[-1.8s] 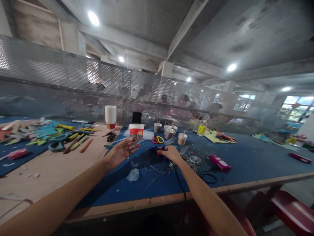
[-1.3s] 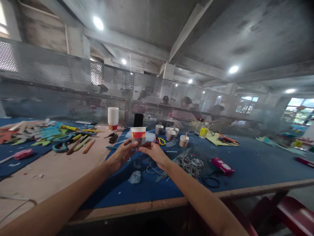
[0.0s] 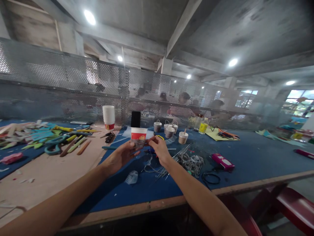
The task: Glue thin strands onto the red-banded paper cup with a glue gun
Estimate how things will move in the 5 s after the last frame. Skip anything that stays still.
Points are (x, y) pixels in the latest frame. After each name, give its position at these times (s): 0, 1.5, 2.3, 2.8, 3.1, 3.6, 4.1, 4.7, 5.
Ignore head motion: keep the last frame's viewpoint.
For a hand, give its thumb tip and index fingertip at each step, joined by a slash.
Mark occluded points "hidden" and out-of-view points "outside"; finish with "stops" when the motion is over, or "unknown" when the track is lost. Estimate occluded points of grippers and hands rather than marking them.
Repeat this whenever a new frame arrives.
red-banded paper cup: (139, 137) (139, 138) (137, 137) (133, 136) (130, 134) (131, 133) (131, 135) (134, 136) (134, 136)
blue hot glue gun: (152, 151) hidden hidden hidden hidden (157, 151) (159, 133) (155, 141) (152, 145)
thin gray strand: (146, 141) (145, 143) (143, 144) (133, 151) (134, 151) (131, 162) (131, 161) hidden hidden
left hand: (135, 143)/(141, 140) (141, 147)/(139, 142) (138, 143)/(140, 142) (135, 142)/(137, 140) (132, 140)/(133, 140) (133, 140)/(132, 141) (133, 141)/(133, 140) (137, 143)/(135, 141) (137, 143)/(135, 142)
right hand: (148, 141)/(150, 142) (145, 143)/(146, 145) (144, 142)/(145, 143) (136, 155)/(135, 154) (141, 152)/(142, 152) (158, 154)/(164, 155) (160, 137)/(159, 143) (150, 147)/(150, 147) (148, 152)/(150, 150)

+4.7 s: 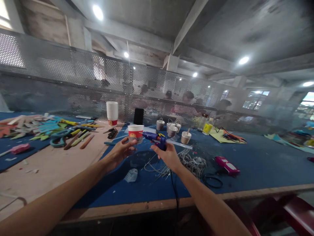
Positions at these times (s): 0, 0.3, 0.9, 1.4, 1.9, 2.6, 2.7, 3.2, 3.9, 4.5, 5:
blue hot glue gun: (157, 140) (153, 144) (152, 146) (151, 146) (152, 146) (152, 145) (152, 145) (153, 144) (154, 143) (155, 143) (162, 136)
left hand: (138, 141)/(137, 139) (138, 141)/(136, 140) (139, 142)/(136, 140) (139, 141)/(136, 140) (138, 141)/(136, 140) (138, 141)/(135, 140) (137, 141)/(135, 140) (136, 140)/(135, 139) (136, 139)/(135, 138) (134, 138)/(136, 137) (132, 137)/(137, 137)
right hand: (151, 146)/(151, 146) (149, 150)/(151, 149) (150, 151)/(151, 150) (150, 151)/(153, 150) (150, 150)/(153, 151) (151, 150)/(154, 151) (151, 150)/(154, 150) (151, 149)/(154, 150) (153, 148)/(155, 148) (154, 147)/(157, 149) (159, 139)/(160, 142)

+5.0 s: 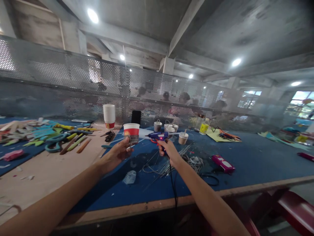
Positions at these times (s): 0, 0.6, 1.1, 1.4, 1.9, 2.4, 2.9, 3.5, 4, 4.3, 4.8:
red-banded paper cup: (132, 133) (132, 134) (132, 134) (133, 135) (133, 136) (136, 137) (137, 137) stops
blue hot glue gun: (159, 137) (156, 151) hidden hidden hidden hidden hidden (149, 152) stops
thin gray strand: (134, 146) (135, 146) (135, 147) (137, 148) (138, 144) (143, 142) stops
left hand: (130, 139)/(134, 139) (131, 139)/(132, 140) (134, 142)/(133, 140) (135, 143)/(133, 140) (136, 143)/(134, 140) (137, 144)/(136, 142) (137, 144)/(138, 141) (136, 145)/(139, 141) (135, 145)/(140, 143) stops
right hand: (157, 140)/(158, 143) (154, 152)/(162, 157) (136, 150)/(137, 145) (136, 150)/(138, 148) (138, 145)/(140, 148) (144, 141)/(145, 144) (145, 141)/(146, 144) stops

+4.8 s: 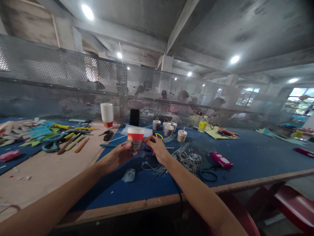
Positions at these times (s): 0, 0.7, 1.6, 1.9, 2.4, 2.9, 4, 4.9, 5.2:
red-banded paper cup: (136, 137) (136, 136) (134, 138) (135, 139) (133, 138) (125, 132) (128, 134) stops
blue hot glue gun: (148, 149) (148, 149) (148, 149) (148, 149) (148, 149) hidden hidden (161, 132) (156, 127)
thin gray strand: (144, 142) (141, 145) (142, 146) (143, 145) (142, 143) (134, 146) (135, 144) hidden hidden
left hand: (132, 144)/(140, 141) (134, 143)/(138, 139) (136, 143)/(139, 140) (136, 144)/(139, 139) (134, 142)/(138, 140) (127, 136)/(133, 135) (130, 140)/(132, 138) stops
right hand: (143, 141)/(147, 143) (140, 141)/(143, 138) (142, 140)/(144, 142) (143, 140)/(145, 142) (143, 140)/(145, 143) (139, 153)/(140, 158) (140, 154)/(142, 154) (162, 137)/(162, 141) (155, 136)/(157, 138)

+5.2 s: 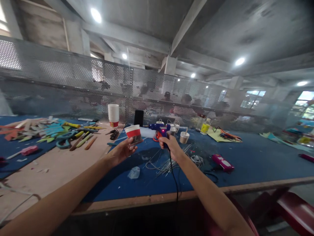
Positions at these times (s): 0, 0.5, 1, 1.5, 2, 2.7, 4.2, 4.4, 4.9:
blue hot glue gun: (160, 128) (156, 137) (154, 142) (153, 143) (153, 143) (153, 143) (154, 141) stops
right hand: (159, 137)/(160, 139) (152, 143)/(151, 145) (152, 148)/(153, 147) (153, 149)/(154, 148) (153, 150)/(154, 148) (154, 148)/(155, 147) stops

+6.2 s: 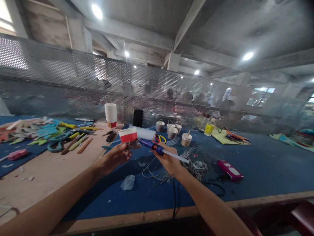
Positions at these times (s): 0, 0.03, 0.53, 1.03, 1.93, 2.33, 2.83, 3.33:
red-banded paper cup: (129, 138) (129, 138) (129, 138) (127, 137) (130, 138) (133, 140) stops
blue hot glue gun: (153, 146) (153, 146) (158, 139) (157, 145) (149, 155) stops
thin gray strand: hidden hidden (133, 147) (128, 149) (134, 153) (144, 145) stops
left hand: (127, 145)/(134, 141) (127, 145)/(134, 141) (127, 145)/(132, 143) (128, 144)/(133, 141) (132, 146)/(136, 141) (134, 147)/(139, 143) stops
right hand: (153, 151)/(156, 151) (153, 151)/(156, 151) (154, 145)/(157, 146) (158, 149)/(163, 153) (130, 157)/(132, 155) (146, 143)/(146, 144) (148, 142)/(149, 144) (148, 143)/(149, 145)

